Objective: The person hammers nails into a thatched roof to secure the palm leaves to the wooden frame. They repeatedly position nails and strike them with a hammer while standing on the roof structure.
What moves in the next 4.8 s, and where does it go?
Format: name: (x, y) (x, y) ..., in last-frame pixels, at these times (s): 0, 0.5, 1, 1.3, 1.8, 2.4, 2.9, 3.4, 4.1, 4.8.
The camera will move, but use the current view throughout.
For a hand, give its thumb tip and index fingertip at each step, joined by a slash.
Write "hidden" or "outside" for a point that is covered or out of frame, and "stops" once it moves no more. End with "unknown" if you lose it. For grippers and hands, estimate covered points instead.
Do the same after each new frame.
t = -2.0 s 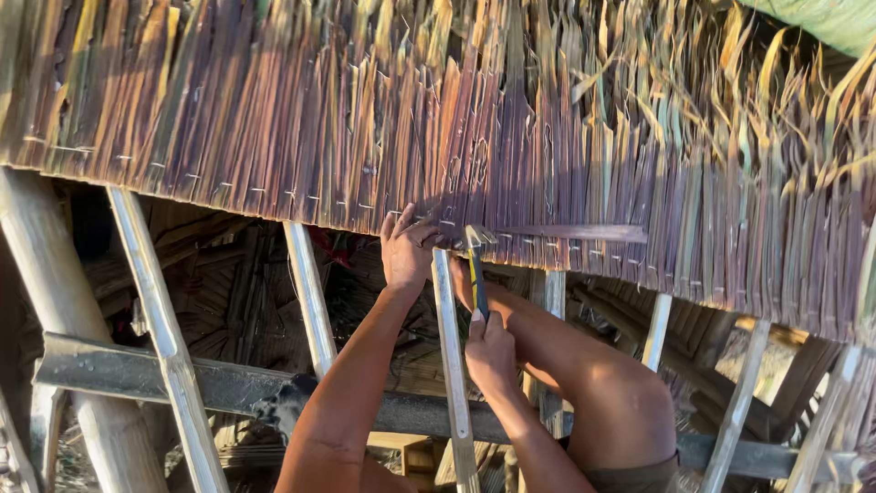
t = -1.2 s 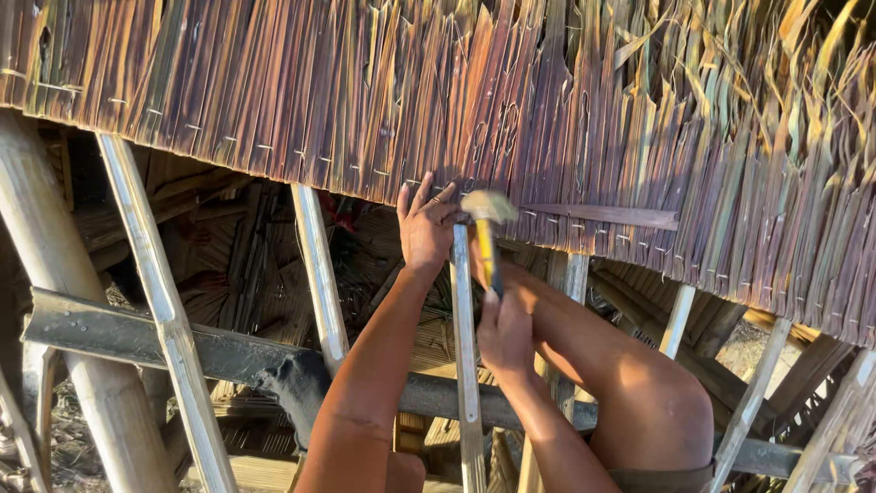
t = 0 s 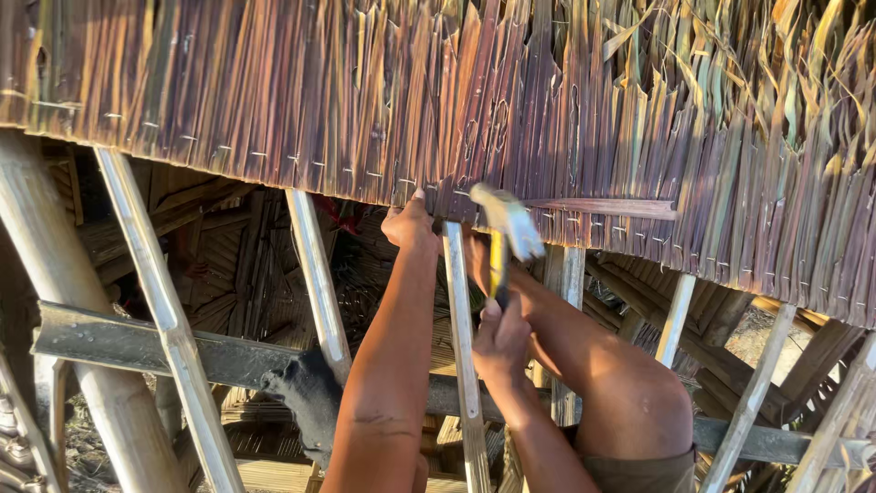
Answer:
claw hammer with yellow and black handle: (500, 253) (478, 223) (515, 234) (493, 268) outside outside outside outside (307, 339) (335, 200)
left hand: (417, 190)/(414, 206) (417, 190)/(414, 200) (421, 194)/(421, 207) (384, 207)/(390, 208) unknown
right hand: (492, 296)/(491, 296) (482, 264)/(491, 273) (492, 281)/(491, 287) (502, 302)/(499, 321) outside outside outside outside (364, 426)/(380, 428) (342, 241)/(359, 252)

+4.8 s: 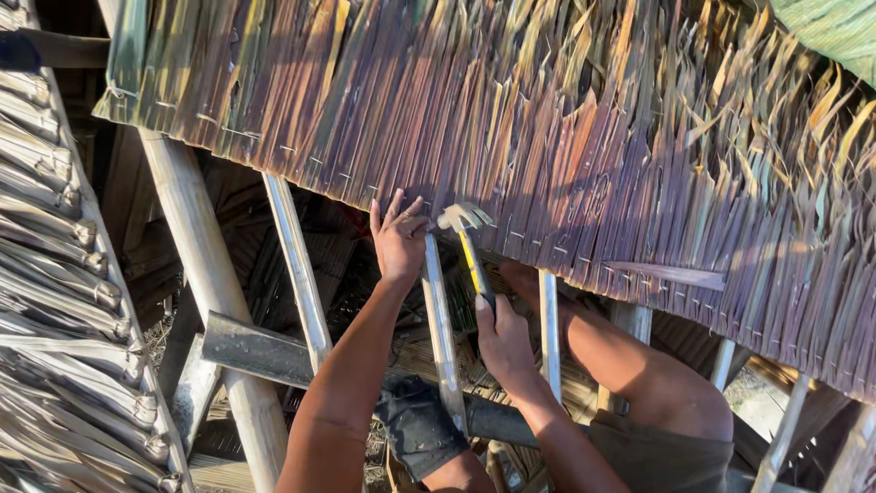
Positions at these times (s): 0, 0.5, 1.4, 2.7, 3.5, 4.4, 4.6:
claw hammer with yellow and black handle: (472, 263) (472, 261) (465, 262) (509, 273) outside hidden hidden
left hand: (423, 225)/(427, 218) (426, 222)/(428, 222) (397, 205)/(391, 201) (373, 237)/(377, 231) outside outside unknown
right hand: (481, 301)/(485, 310) (469, 300)/(474, 305) (474, 302)/(480, 315) (521, 314)/(516, 330) outside unknown

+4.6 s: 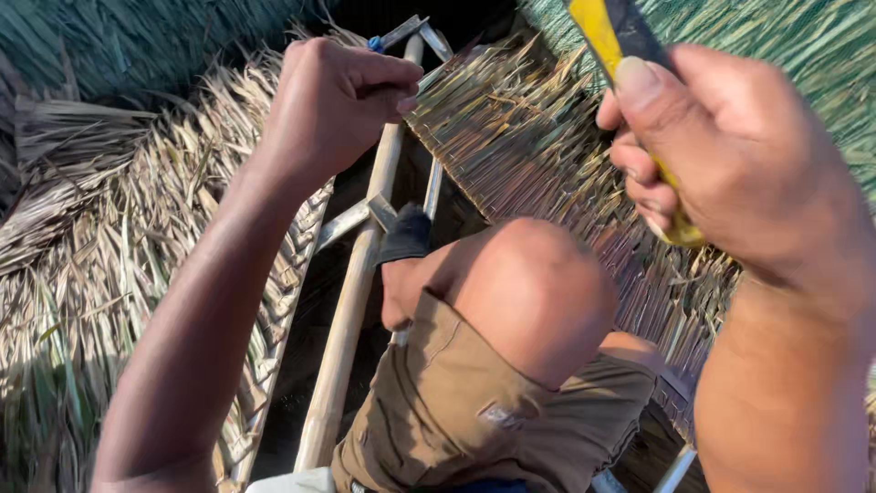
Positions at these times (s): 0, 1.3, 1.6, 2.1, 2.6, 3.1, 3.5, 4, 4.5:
claw hammer with yellow and black handle: (619, 41) (459, 157) (467, 166) (463, 184) (458, 184) (458, 161) (450, 155) (461, 150) (467, 166)
left hand: (404, 88)/(411, 58) (440, 161)/(443, 158) (439, 163)/(443, 162) (429, 152)/(427, 154) (426, 157)/(420, 159) (424, 159)/(418, 158) (422, 161)/(416, 161) (441, 181)/(439, 192) (440, 187)/(438, 198)
right hand: (637, 87)/(621, 133) (460, 168)/(461, 180) (464, 177)/(459, 191) (460, 194)/(453, 208) (455, 192)/(449, 208) (456, 170)/(453, 187) (448, 161)/(448, 178) (458, 161)/(457, 180) (462, 174)/(456, 188)

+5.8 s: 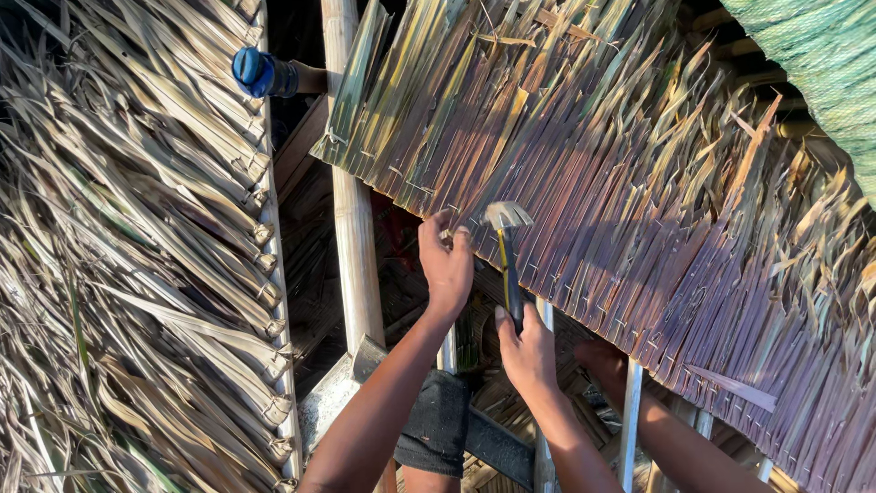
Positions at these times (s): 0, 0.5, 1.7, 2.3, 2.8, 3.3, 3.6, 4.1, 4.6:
claw hammer with yellow and black handle: (509, 271) (513, 283) outside outside outside outside outside outside outside
left hand: (460, 234)/(447, 216) (530, 236)/(525, 235) outside outside outside outside outside outside outside
right hand: (500, 311)/(512, 316) (525, 317)/(520, 298) outside outside outside outside outside outside outside

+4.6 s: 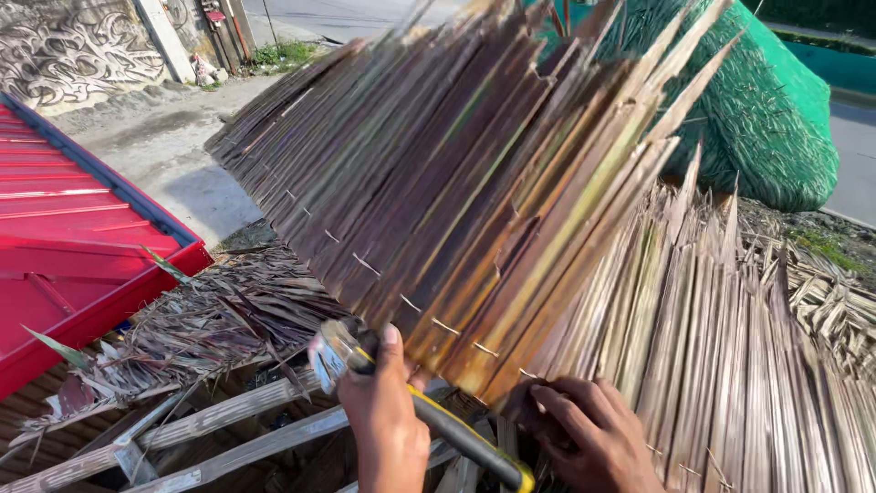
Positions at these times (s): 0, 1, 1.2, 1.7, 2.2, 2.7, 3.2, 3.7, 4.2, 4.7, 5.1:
claw hammer with yellow and black handle: (424, 408) outside outside outside hidden hidden hidden outside outside outside outside
stitched palm-leaf thatch panel: (561, 246) outside outside hidden hidden hidden hidden hidden outside outside hidden
left hand: (393, 335)/(386, 340) outside outside outside unknown
right hand: (535, 423)/(538, 389) outside outside unknown

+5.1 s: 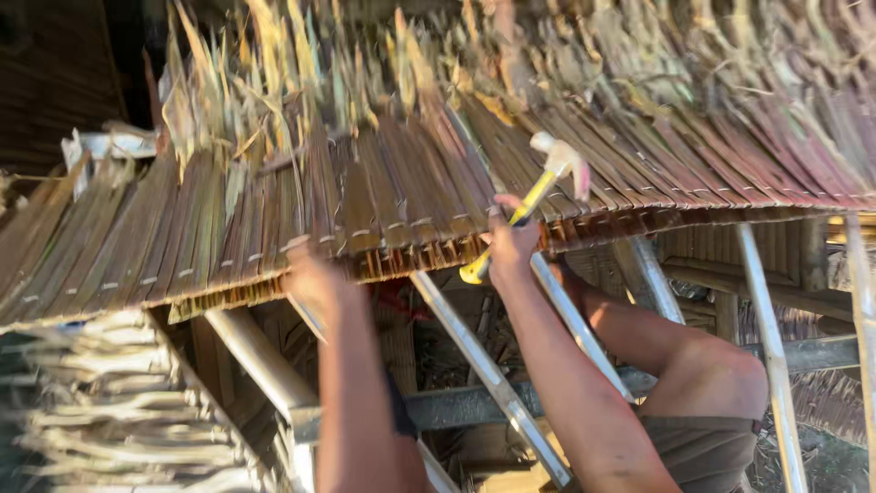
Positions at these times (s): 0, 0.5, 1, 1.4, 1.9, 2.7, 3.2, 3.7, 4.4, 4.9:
claw hammer with yellow and black handle: (527, 208) (687, 212) (539, 262) (557, 261) (620, 249) (437, 257) (443, 264) (434, 260) (411, 265) (371, 312)
stitched palm-leaf thatch panel: (411, 171) (528, 141) (504, 193) (478, 191) (481, 174) (504, 177) (498, 177) (486, 183) (495, 163) (483, 200)
left hand: (304, 240)/(310, 244) (385, 227)/(390, 223) (474, 280)/(477, 284) (228, 309)/(200, 304) (275, 293)/(265, 278) (298, 299)/(286, 299) (296, 306)/(273, 309) (289, 319)/(288, 300) (336, 306)/(339, 284) (355, 358)/(355, 354)
right hand: (491, 207)/(497, 195) (652, 199)/(674, 185) (519, 259)/(526, 250) (536, 253)/(550, 245) (591, 236)/(603, 235) (430, 269)/(435, 256) (438, 278)/(447, 270) (430, 277)/(448, 272) (402, 277)/(413, 272) (361, 331)/(372, 327)

